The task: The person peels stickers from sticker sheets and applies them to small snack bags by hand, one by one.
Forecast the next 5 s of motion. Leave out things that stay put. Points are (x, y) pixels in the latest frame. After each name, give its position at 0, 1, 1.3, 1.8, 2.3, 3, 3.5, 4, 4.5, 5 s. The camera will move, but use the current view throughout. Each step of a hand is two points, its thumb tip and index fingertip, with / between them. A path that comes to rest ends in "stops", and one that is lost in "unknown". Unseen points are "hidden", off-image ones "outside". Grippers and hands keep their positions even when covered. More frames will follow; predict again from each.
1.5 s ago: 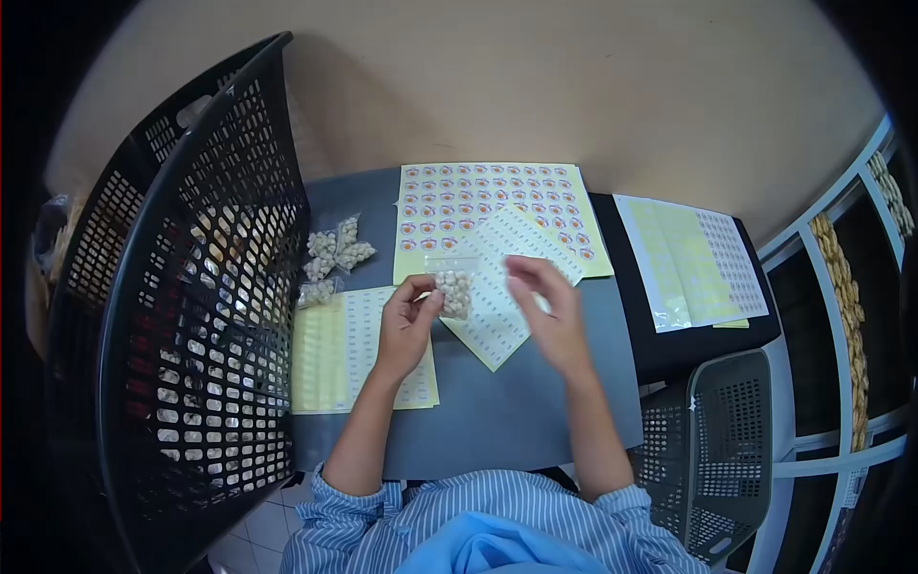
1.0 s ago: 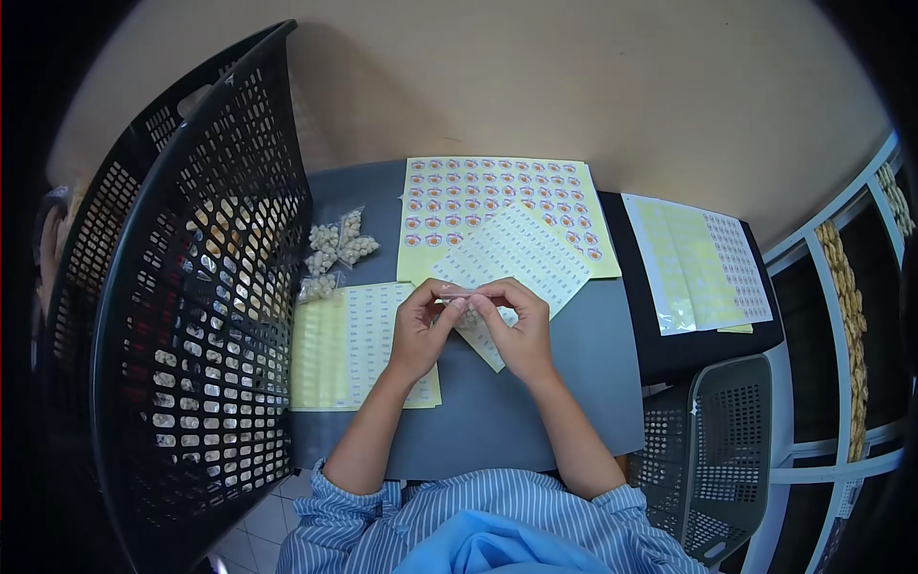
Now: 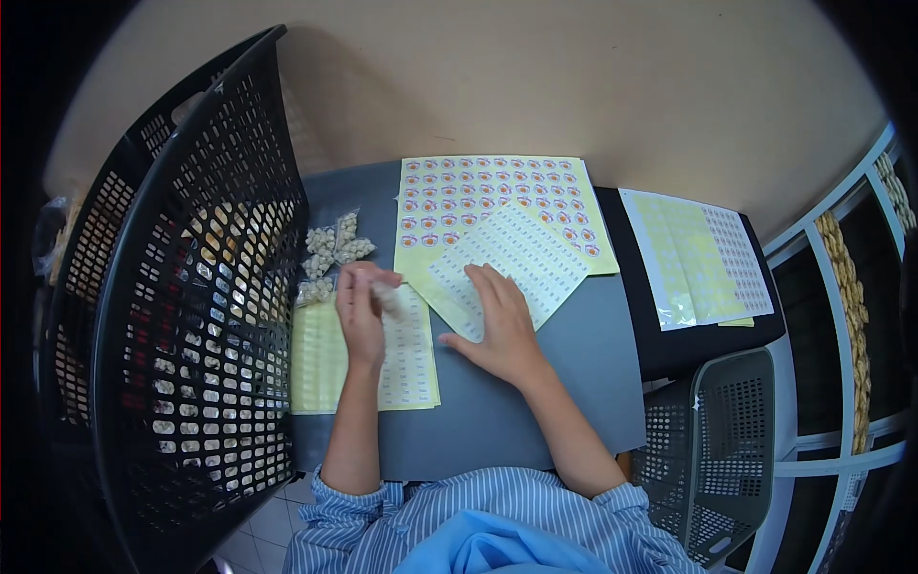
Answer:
small clear bag of white snacks: (384, 294) (409, 325) (426, 334) (429, 336) (435, 337) (441, 305) (455, 303) (454, 303) (457, 301) (465, 300)
left hand: (361, 269)/(374, 277) (399, 279)/(398, 298) (418, 285)/(415, 306) (425, 287)/(422, 310) (437, 290)/(432, 314) (427, 292)/(427, 281) (450, 304)/(450, 290) (449, 301)/(451, 288) (453, 304)/(455, 291) (460, 307)/(457, 288)
right hand: (451, 331)/(473, 271) (447, 310)/(465, 279) (479, 324)/(469, 295) (472, 320)/(465, 305) (472, 318)/(472, 311) (480, 297)/(478, 297) (473, 303)/(472, 300) (469, 303)/(470, 300) (471, 302)/(474, 300) (469, 300)/(481, 279)

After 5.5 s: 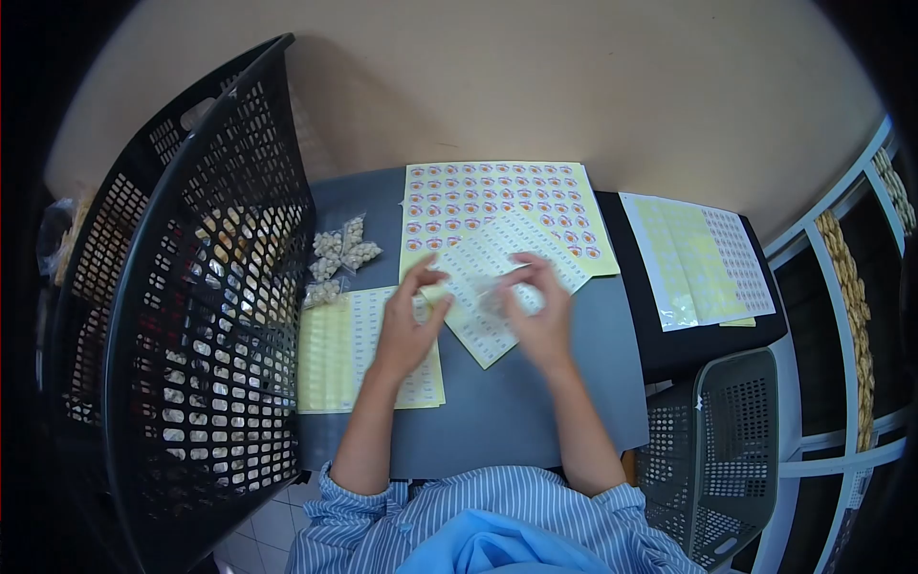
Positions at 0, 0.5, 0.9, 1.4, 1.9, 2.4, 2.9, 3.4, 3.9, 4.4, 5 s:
small clear bag of white snacks: (495, 297) (727, 420) hidden hidden hidden hidden hidden hidden hidden hidden hidden
small clear bag of white snacks: (323, 293) (335, 290) (366, 279) (446, 303) (451, 306) (383, 304) (426, 340) (430, 321) stops
left hand: (448, 300)/(436, 258) (336, 306)/(335, 276) (354, 268)/(368, 263) (440, 288)/(449, 280) (444, 295)/(446, 292) (366, 272)/(377, 277) (428, 286)/(441, 317) (426, 281)/(439, 293) (453, 312)/(442, 296) (453, 306)/(437, 299) (460, 311)/(438, 300)
right hand: (503, 288)/(515, 261) (733, 418)/(738, 416) (713, 420)/(721, 420) (482, 288)/(490, 271) (468, 302)/(471, 299) (448, 332)/(459, 280) (463, 312)/(464, 291) (473, 321)/(465, 295) (471, 315)/(468, 294) (469, 312)/(470, 290) (472, 304)/(472, 286)

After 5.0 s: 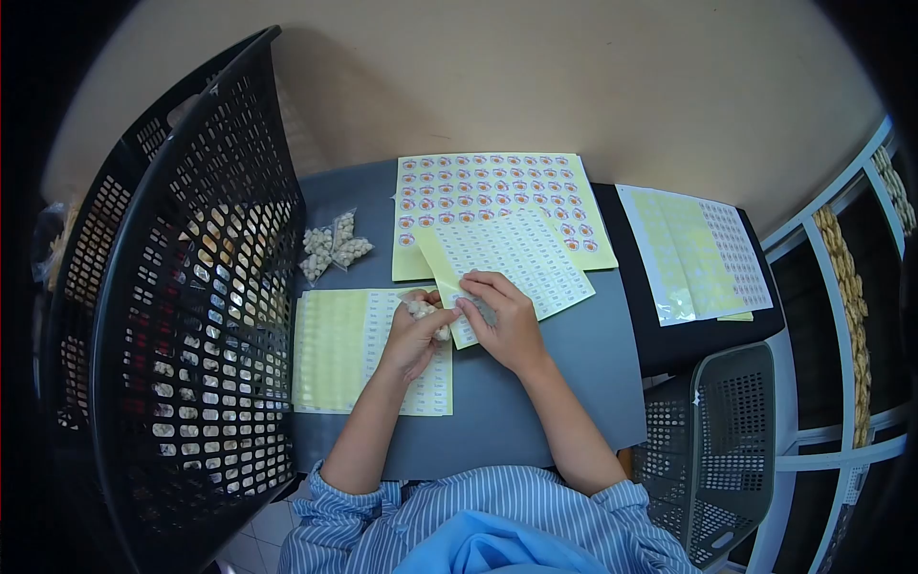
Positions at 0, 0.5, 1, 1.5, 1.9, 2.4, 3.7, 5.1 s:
small clear bag of white snacks: (427, 316) (426, 315) (427, 310) (446, 306) (450, 307) (458, 305) hidden hidden
small clear bag of white snacks: (353, 250) (353, 250) (353, 250) (353, 250) (353, 250) (353, 250) (353, 250) (460, 300)
half-used yellow sheet of white labels: (370, 352) (370, 352) (370, 352) (370, 352) (370, 352) (370, 352) (389, 349) (384, 345)
left hand: (454, 309)/(431, 298) (453, 308)/(434, 294) (408, 294)/(406, 282) (439, 291)/(443, 287) (444, 294)/(449, 289) (460, 303)/(457, 292) (319, 265)/(339, 253) (454, 312)/(454, 296)
right hand: (466, 302)/(466, 283) (468, 303)/(468, 292) (468, 296)/(469, 293) (467, 302)/(468, 299) (466, 303)/(467, 300) (468, 300)/(474, 290) (703, 445)/(707, 442) (458, 319)/(465, 279)

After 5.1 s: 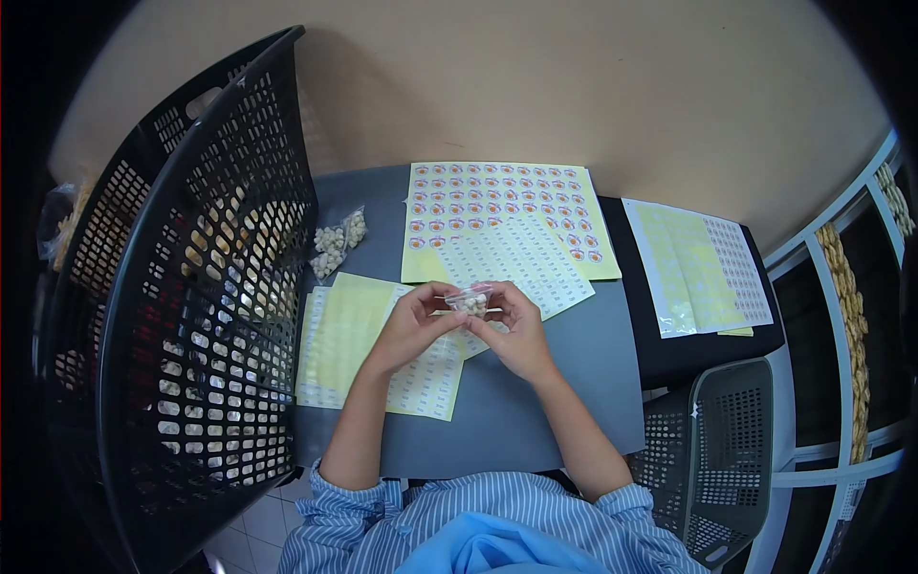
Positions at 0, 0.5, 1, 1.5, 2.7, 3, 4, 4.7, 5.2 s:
small clear bag of white snacks: (468, 303) (467, 313) (405, 316) (404, 332) (416, 336) (426, 340) stops
left hand: (461, 314)/(462, 298) (452, 295)/(457, 295) (407, 285)/(410, 276) (419, 288)/(411, 279) (431, 293)/(462, 294) (446, 303)/(471, 303) (462, 320)/(476, 311) (461, 317)/(468, 315) (456, 311)/(465, 310)
right hand: (465, 321)/(473, 282) (476, 310)/(474, 294) (454, 335)/(473, 290) (463, 322)/(482, 283) (477, 315)/(477, 295) stops

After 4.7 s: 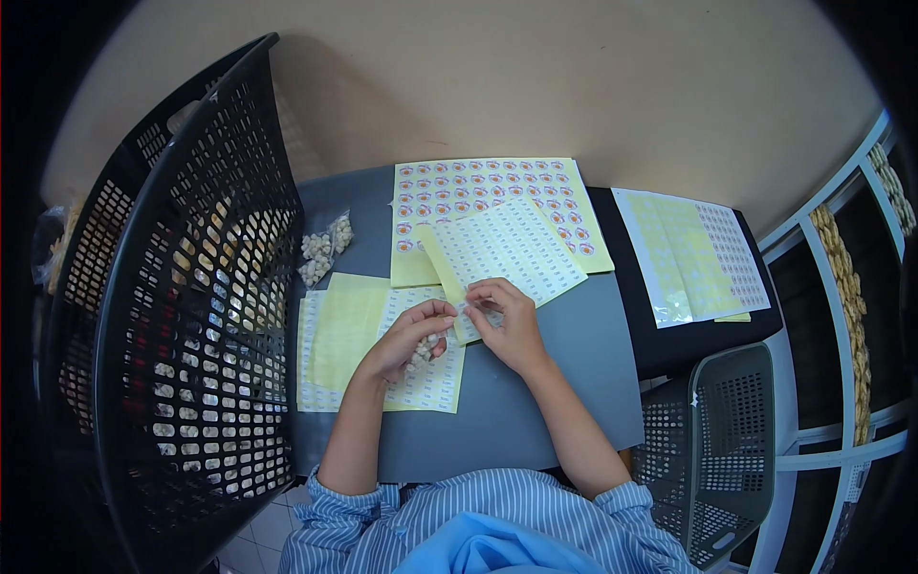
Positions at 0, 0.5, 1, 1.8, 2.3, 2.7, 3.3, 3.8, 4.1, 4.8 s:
small clear bag of white snacks: (426, 347) (419, 349) (404, 332) (452, 315) (455, 319) (455, 320) (461, 319) (519, 285) (737, 374) hidden
left hand: (450, 319)/(457, 316) (445, 314)/(454, 312) (405, 299)/(418, 300) (442, 299)/(428, 265) (445, 302)/(428, 262) (446, 304)/(430, 262) (452, 309)/(435, 263) (415, 293)/(401, 253) (338, 281)/(325, 265) (326, 288)/(309, 263)
right hand: (471, 308)/(471, 298) (471, 310)/(470, 297) (474, 298)/(479, 281) (478, 299)/(481, 285) (470, 309)/(472, 307) (466, 312)/(473, 309) (470, 308)/(490, 312) (543, 293)/(546, 293) (744, 378)/(748, 379) (722, 408)/(728, 404)

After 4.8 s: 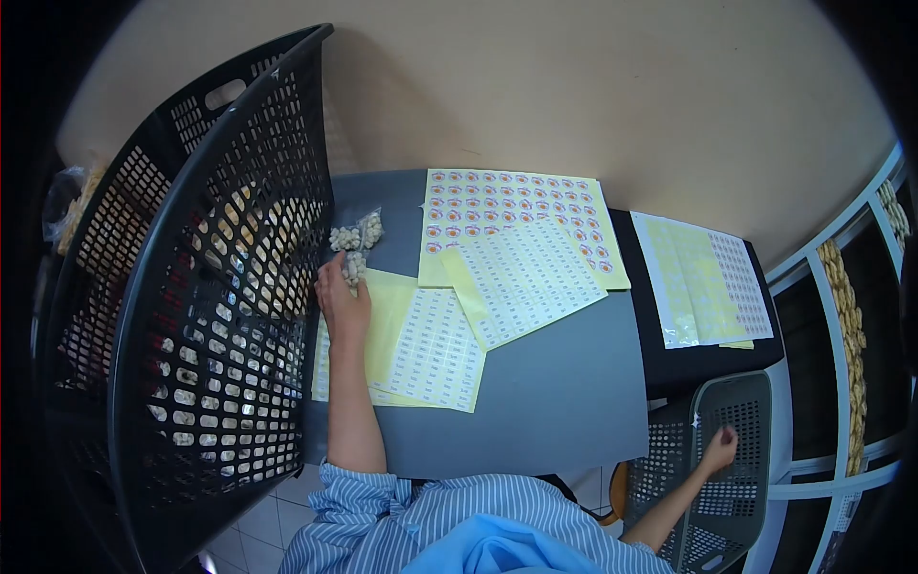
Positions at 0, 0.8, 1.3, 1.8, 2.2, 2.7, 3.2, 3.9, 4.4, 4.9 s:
small clear bag of white snacks: (354, 268) (495, 299) (493, 318) (491, 320) (418, 293) (421, 320) (424, 349) (447, 351) (450, 353) (445, 326)
half-used yellow sheet of white labels: (409, 339) (409, 339) (409, 339) (409, 339) (411, 338) (392, 346) stops
left hand: (352, 281)/(338, 254) (483, 311)/(452, 255) (482, 314)/(463, 268) (476, 304)/(455, 258) (425, 278)/(422, 260) (412, 327)/(379, 290) (458, 312)/(455, 306) (476, 313)/(478, 315) (472, 308)/(469, 318) (440, 291)/(435, 279)
right hand: (721, 430)/(727, 426) (499, 311)/(502, 291) (500, 310)/(500, 302) (503, 312)/(499, 304) (523, 337)/(511, 292) (497, 348)/(509, 294) (492, 357)/(507, 293) (499, 324)/(502, 300) (496, 321)/(498, 307) (500, 306)/(510, 282)

